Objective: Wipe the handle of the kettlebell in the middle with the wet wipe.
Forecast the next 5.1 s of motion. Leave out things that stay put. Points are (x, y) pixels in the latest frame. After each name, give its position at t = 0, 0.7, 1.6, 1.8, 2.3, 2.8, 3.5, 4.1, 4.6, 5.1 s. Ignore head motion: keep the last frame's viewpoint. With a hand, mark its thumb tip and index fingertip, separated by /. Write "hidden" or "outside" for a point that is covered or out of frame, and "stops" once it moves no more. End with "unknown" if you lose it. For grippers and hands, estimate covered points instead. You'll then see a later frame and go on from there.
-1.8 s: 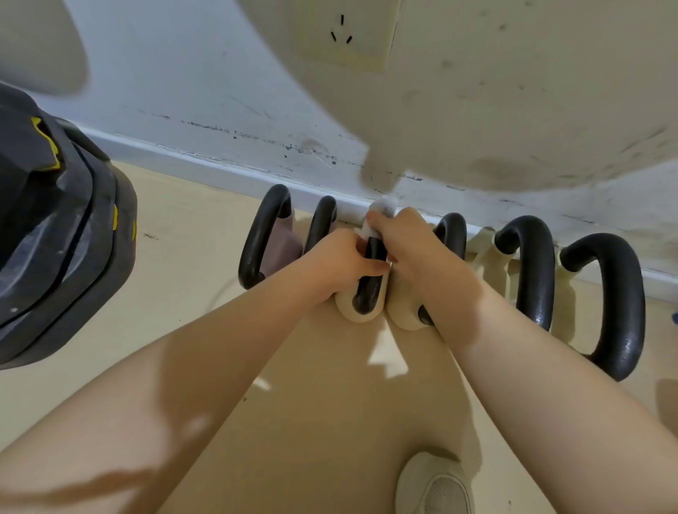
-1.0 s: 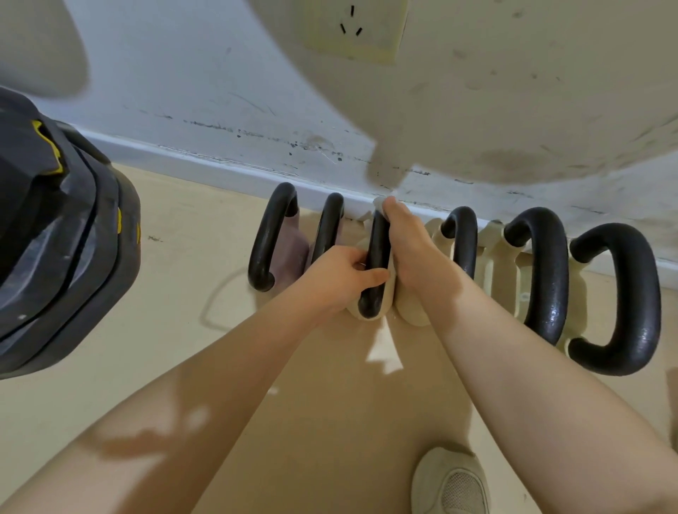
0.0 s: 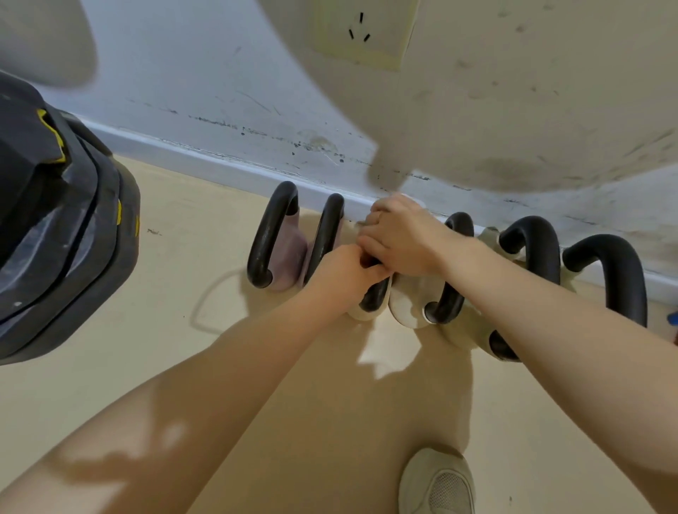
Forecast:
white wet wipe: (369, 225) (382, 238) (369, 302) (376, 287) (352, 282) (355, 284) (364, 290) (369, 309) (524, 201) (439, 235)
left hand: (391, 267)/(376, 281) (378, 295)/(376, 295) (339, 235)/(356, 269) (324, 216)/(349, 244) (296, 201)/(326, 230) (318, 216)/(343, 243) (377, 313)/(373, 305) (348, 304)/(358, 304) (470, 271)/(442, 290) (463, 286)/(454, 300)
right hand: (356, 224)/(356, 250) (367, 240)/(377, 243) (364, 305)/(372, 271) (375, 291)/(376, 251) (360, 264)/(388, 280) (373, 304)/(377, 299) (365, 276)/(370, 285) (382, 292)/(377, 305) (544, 195)/(528, 228) (448, 229)/(437, 234)

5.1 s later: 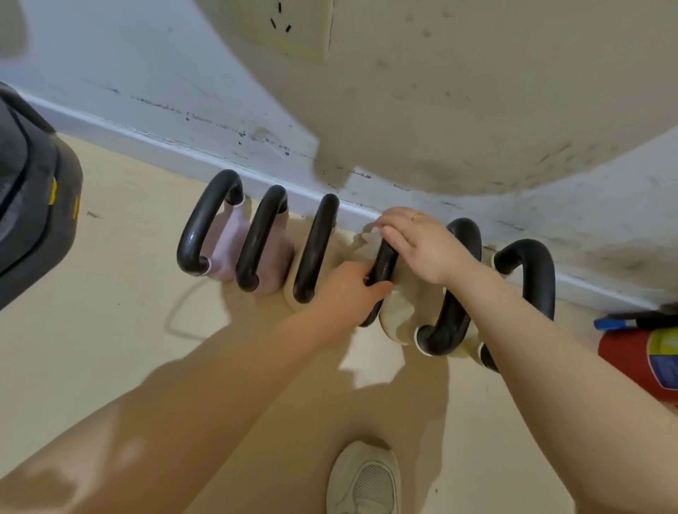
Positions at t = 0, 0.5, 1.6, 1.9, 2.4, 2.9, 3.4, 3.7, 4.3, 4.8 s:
white wet wipe: (373, 231) hidden (405, 217) (384, 221) (421, 234) (393, 300) (392, 235) (396, 227) (362, 289) (371, 297)
left hand: (390, 280)/(379, 293) (387, 276)/(379, 296) (388, 282)/(390, 278) (387, 285)/(385, 284) (385, 284)/(379, 280) (365, 295)/(379, 296) (350, 284)/(372, 289) (346, 272)/(366, 259) (345, 267)/(364, 261) (345, 274)/(362, 266)
right hand: (379, 225)/(373, 230) (355, 225)/(380, 249) (379, 245)/(373, 254) (363, 238)/(376, 265) (399, 237)/(381, 239) (376, 319)/(363, 315) (373, 248)/(366, 249) (362, 275)/(371, 288) (378, 325)/(364, 304) (368, 307)/(372, 285)

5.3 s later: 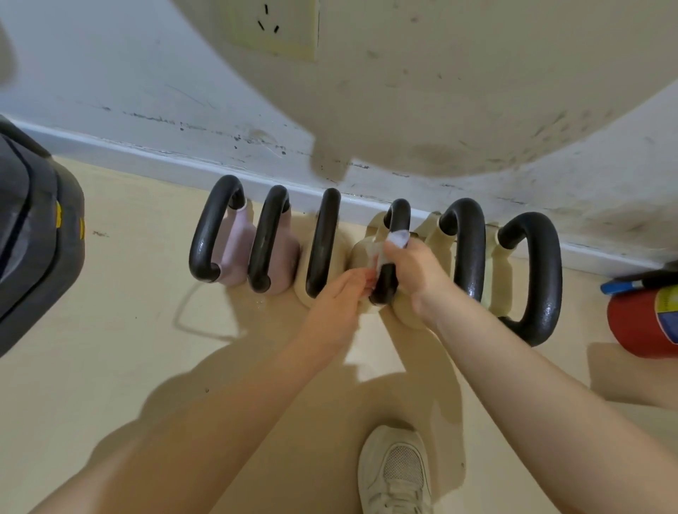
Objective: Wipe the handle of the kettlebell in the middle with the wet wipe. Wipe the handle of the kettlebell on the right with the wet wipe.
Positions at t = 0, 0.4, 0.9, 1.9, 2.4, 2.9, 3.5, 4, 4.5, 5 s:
white wet wipe: (392, 244) (378, 218) (418, 216) (521, 212) (459, 237) (452, 224) (454, 222) (445, 243) (452, 205) (467, 223)
left hand: (364, 272)/(387, 270) (387, 269)/(386, 253) (395, 277)/(393, 271) (487, 257)/(475, 261) (483, 266)/(482, 268) (473, 275)/(466, 271) (476, 275)/(468, 273) (481, 266)/(469, 266) (487, 262)/(477, 263) (484, 265)/(482, 253)
right hand: (392, 236)/(378, 251) (398, 208)/(401, 203) (406, 194)/(391, 208) (530, 212)/(534, 221) (464, 231)/(462, 225) (468, 213)/(446, 214) (460, 211)/(455, 192) (439, 221)/(464, 232) (468, 190)/(450, 209) (478, 215)/(451, 237)

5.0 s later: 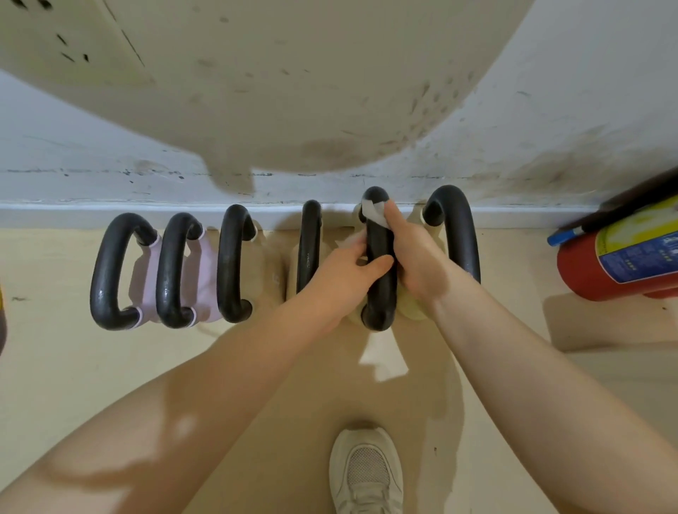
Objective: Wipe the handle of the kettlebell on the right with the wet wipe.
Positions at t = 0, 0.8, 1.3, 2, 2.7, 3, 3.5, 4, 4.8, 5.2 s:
white wet wipe: (374, 213) (379, 311) (373, 321) (354, 239) (362, 285) (354, 292) (386, 302) (385, 298) (380, 256) (478, 265)
left hand: (391, 254)/(394, 241) (358, 266)/(385, 291) (361, 260)/(377, 284) (300, 213)/(318, 223) (316, 245)/(333, 241) (329, 255)/(341, 249) (379, 285)/(379, 267) (370, 265)/(384, 271) (392, 285)/(397, 237) (436, 281)/(428, 215)
right hand: (383, 202)/(361, 230) (365, 319)/(375, 288) (359, 318)/(376, 280) (349, 234)/(380, 252) (370, 343)/(355, 309) (376, 325)/(364, 308) (373, 305)/(372, 301) (380, 290)/(376, 267) (382, 245)/(391, 216) (500, 248)/(478, 268)

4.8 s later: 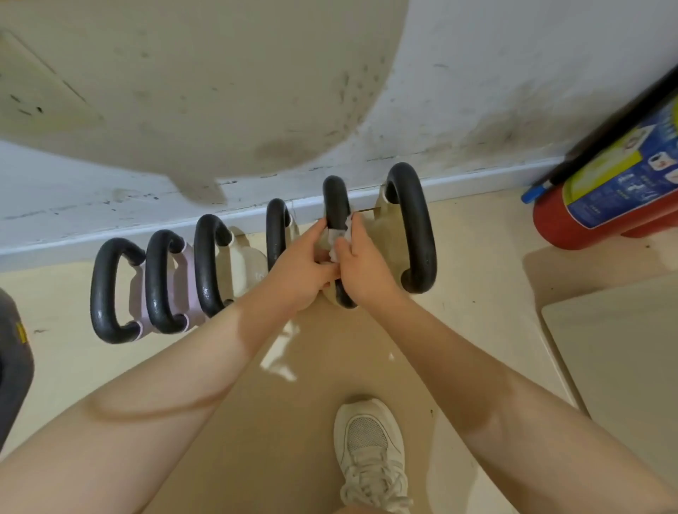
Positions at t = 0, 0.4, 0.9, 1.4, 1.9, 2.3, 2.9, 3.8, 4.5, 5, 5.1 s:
white wet wipe: (339, 240) (419, 232) (465, 206) (409, 186) (390, 171) (401, 190) (419, 208) hidden (449, 253) (436, 253) (434, 253)
left hand: (350, 264)/(349, 219) (387, 253)/(372, 194) (426, 190)/(412, 202) (427, 229)/(420, 222) (420, 223)/(414, 221) (412, 196)/(415, 205) (414, 219)/(422, 210) (416, 250)/(408, 229) stops
right hand: (336, 229)/(345, 201) (433, 214)/(422, 235) (467, 197)/(465, 202) (423, 174)/(395, 175) (409, 185)/(389, 173) (423, 196)/(396, 193) (432, 229)/(414, 215) (432, 231)/(412, 236) (442, 249)/(436, 243) (439, 270)/(430, 247) (437, 266)/(434, 235)

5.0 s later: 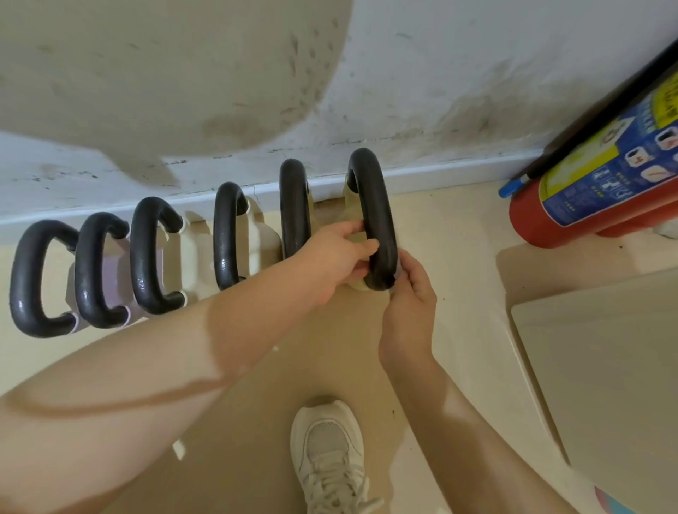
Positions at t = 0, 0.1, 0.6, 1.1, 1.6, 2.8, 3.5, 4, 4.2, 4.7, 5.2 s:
white wet wipe: (398, 249) (396, 249) (377, 214) (368, 233) (360, 285) hidden hidden hidden (337, 170) (374, 164) (373, 202)
left hand: (378, 245)/(374, 223) (378, 244)/(375, 223) (356, 175)/(355, 195) (344, 188)/(367, 210) (337, 188)/(355, 208) (405, 299)/(407, 288) (394, 211)/(388, 217) (398, 246)/(392, 244) (390, 231)/(387, 231) (392, 209)/(393, 214) (328, 221)/(332, 188)
right hand: (401, 267)/(393, 242) (399, 262)/(397, 228) (376, 262)/(370, 238) (366, 271)/(376, 258) (386, 317)/(370, 293) (319, 184)/(356, 196) (320, 162)/(349, 185) (321, 160)/(353, 199) (364, 134)/(337, 163) (373, 161)/(367, 158) (369, 239)/(361, 216)

